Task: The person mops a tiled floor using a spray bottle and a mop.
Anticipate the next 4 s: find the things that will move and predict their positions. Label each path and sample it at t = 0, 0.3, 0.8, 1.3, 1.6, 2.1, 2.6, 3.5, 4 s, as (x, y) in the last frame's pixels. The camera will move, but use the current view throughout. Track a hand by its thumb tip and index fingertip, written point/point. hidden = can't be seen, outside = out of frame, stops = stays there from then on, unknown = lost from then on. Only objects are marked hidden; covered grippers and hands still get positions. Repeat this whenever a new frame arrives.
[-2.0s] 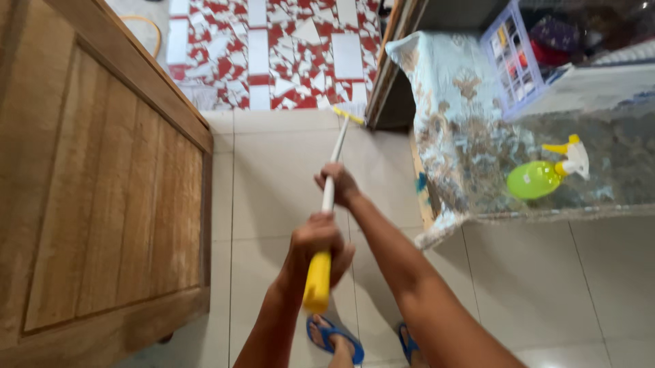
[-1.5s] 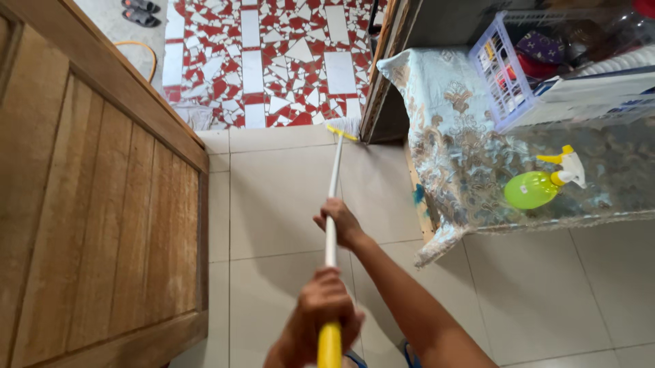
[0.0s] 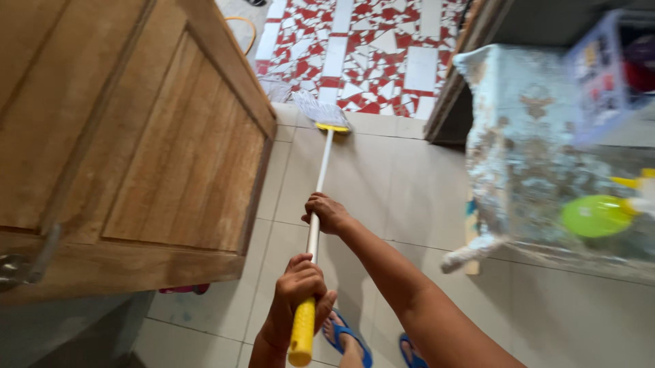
string mop with yellow grip: (316, 215) (404, 221) (443, 269) outside outside (459, 311) (445, 300) (387, 187) (275, 185)
left hand: (334, 291)/(316, 298) (434, 286)/(414, 288) outside outside outside outside outside (419, 243)/(398, 247) (252, 227)/(238, 238)
right hand: (305, 218)/(314, 218) (382, 211)/(390, 212) (407, 249)/(418, 252) outside outside (430, 281)/(434, 278) (407, 274)/(417, 276) (369, 186)/(376, 184) (280, 183)/(286, 183)

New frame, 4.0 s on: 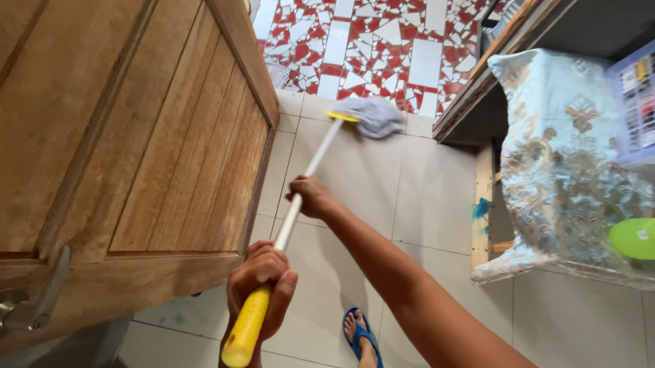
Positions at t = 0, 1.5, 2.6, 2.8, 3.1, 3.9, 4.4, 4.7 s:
string mop with yellow grip: (296, 206) (521, 279) (581, 278) (568, 286) (639, 325) outside outside outside
yellow-green spray bottle: (635, 238) (635, 238) (547, 167) (497, 168) (408, 277) outside outside outside
left hand: (294, 270)/(280, 285) outside (562, 158)/(543, 125) (511, 161)/(488, 134) (405, 261)/(387, 238) outside outside outside
right hand: (289, 198)/(296, 197) (518, 280)/(517, 281) (627, 311)/(621, 316) (610, 311)/(607, 317) (613, 307)/(606, 306) (562, 358)/(560, 359) outside outside

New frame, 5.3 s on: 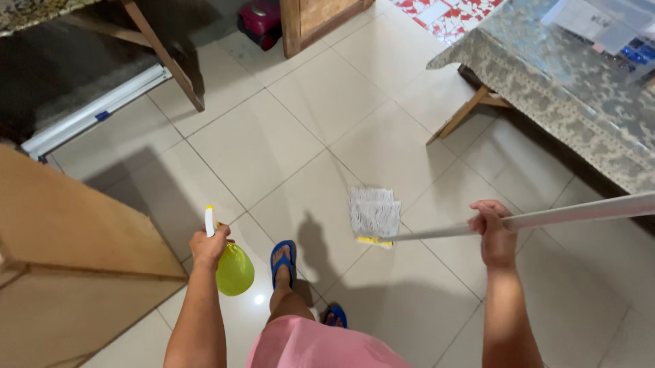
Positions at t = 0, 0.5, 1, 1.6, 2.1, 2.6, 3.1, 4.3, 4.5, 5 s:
string mop with yellow grip: (486, 226) (480, 273) (450, 344) outside (462, 359) (466, 324) (463, 315) outside outside outside
yellow-green spray bottle: (231, 263) (227, 308) (205, 358) outside outside outside outside outside outside outside
left hand: (225, 229)/(223, 228) (235, 272)/(235, 268) (228, 326)/(230, 323) (232, 354)/(236, 347) outside/(235, 364) outside outside outside outside outside
right hand: (482, 205)/(474, 209) (471, 250)/(464, 253) (438, 316)/(431, 317) (431, 341)/(426, 342) (432, 331)/(426, 333) (440, 305)/(436, 306) (436, 302)/(431, 304) outside outside outside

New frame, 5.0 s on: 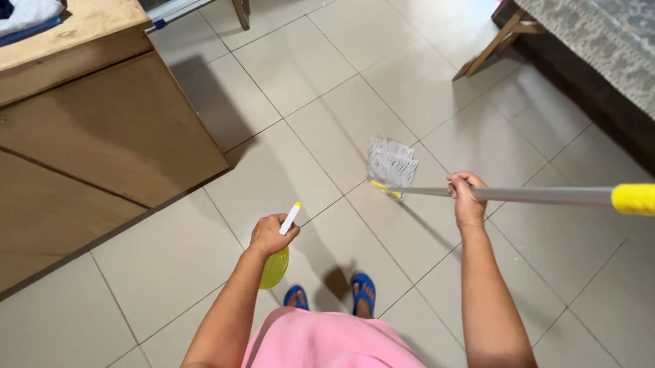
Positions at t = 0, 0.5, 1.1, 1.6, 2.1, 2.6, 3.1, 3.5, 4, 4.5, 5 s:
string mop with yellow grip: (481, 193) (497, 144) (465, 107) (402, 74) (268, 10) (210, 7) outside outside (380, 87) (388, 113) (401, 137)
yellow-green spray bottle: (275, 262) (302, 264) (292, 290) (260, 245) (137, 76) (154, 19) (248, 48) (248, 48) (248, 48) (248, 48) (261, 93)
left hand: (296, 230)/(292, 230) (328, 229)/(323, 230) (303, 247)/(293, 246) (259, 207)/(258, 194) outside outside (143, 27)/(117, 0) (198, 18)/(196, 6) (263, 163)/(265, 164) (263, 143)/(263, 137) (262, 158)/(263, 155)
right hand: (453, 176)/(450, 179) (466, 136)/(462, 141) (439, 109)/(437, 114) (384, 83)/(395, 96) (270, 38)/(275, 41) (219, 37)/(228, 27) (219, 39)/(226, 25) outside (390, 71)/(390, 73) (411, 73)/(412, 80) (411, 92)/(412, 98)

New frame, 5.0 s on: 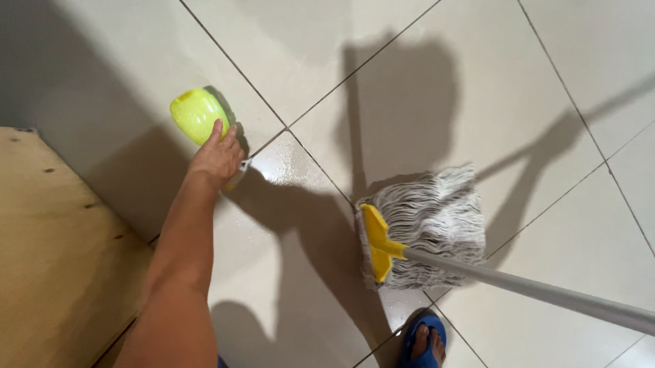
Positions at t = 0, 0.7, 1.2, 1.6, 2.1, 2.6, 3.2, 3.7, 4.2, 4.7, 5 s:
string mop with yellow grip: (522, 286) outside hidden hidden hidden hidden outside stops
left hand: (231, 165)/(237, 150) outside/(87, 345) unknown
right hand: (643, 246)/(629, 256) (492, 324)/(477, 323) outside outside (116, 274)/(247, 201) (44, 327)/(132, 232) outside outside outside outside outside

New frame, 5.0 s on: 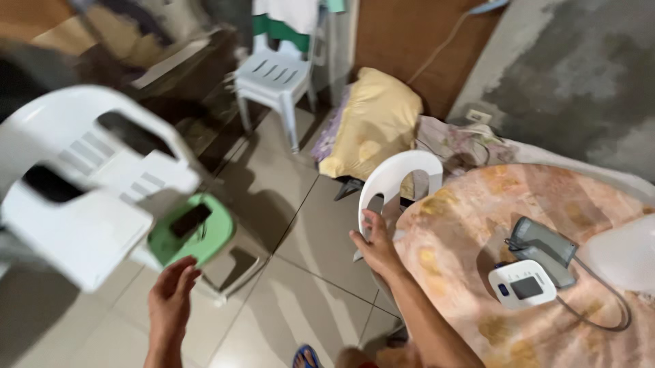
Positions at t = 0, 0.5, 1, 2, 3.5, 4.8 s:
left hand: (190, 269)/(190, 260) (258, 155)/(261, 150) (309, 80)/(314, 76) outside outside unknown
right hand: (353, 234)/(364, 213) (395, 157)/(408, 145) (416, 74)/(426, 61) outside outside unknown

